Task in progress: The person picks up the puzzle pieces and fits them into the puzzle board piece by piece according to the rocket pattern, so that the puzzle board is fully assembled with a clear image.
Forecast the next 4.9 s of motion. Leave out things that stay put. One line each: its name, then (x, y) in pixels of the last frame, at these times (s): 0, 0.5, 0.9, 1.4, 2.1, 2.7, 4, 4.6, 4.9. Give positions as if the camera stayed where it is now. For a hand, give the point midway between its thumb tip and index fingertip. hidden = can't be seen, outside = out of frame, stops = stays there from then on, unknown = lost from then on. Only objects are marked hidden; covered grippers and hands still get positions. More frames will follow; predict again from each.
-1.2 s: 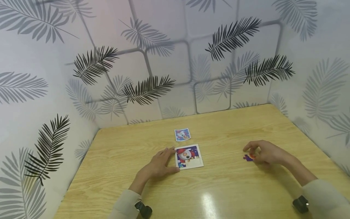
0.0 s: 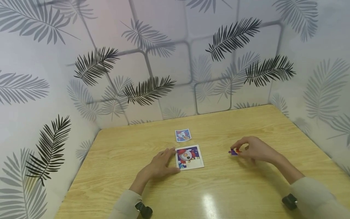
purple and red puzzle piece: (235, 151) (222, 150) (215, 151) (207, 153) (198, 157) (192, 161) stops
right hand: (231, 149) (219, 147) (213, 148) (207, 150) (197, 154) (191, 158) (189, 160) (190, 159) (195, 157)

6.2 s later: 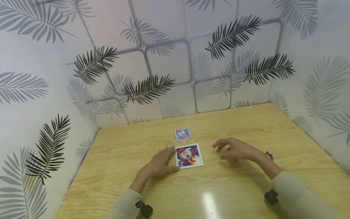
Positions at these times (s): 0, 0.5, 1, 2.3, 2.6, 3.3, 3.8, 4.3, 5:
purple and yellow puzzle piece: (269, 156) hidden hidden (268, 155) (267, 153) (263, 152) (254, 152) (246, 148) (231, 147)
right hand: (214, 149) (228, 147) (237, 146) (259, 150) (258, 151) (254, 147) (249, 146) (241, 145) (226, 142)

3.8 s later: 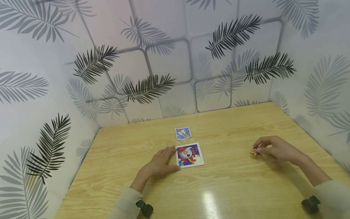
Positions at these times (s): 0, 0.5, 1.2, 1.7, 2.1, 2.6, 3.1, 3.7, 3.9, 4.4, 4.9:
purple and yellow puzzle piece: (255, 151) (247, 148) (231, 147) (218, 149) (208, 152) (200, 157) (197, 158) stops
right hand: (250, 146) (241, 144) (226, 142) (214, 144) (205, 146) (199, 149) (196, 152) stops

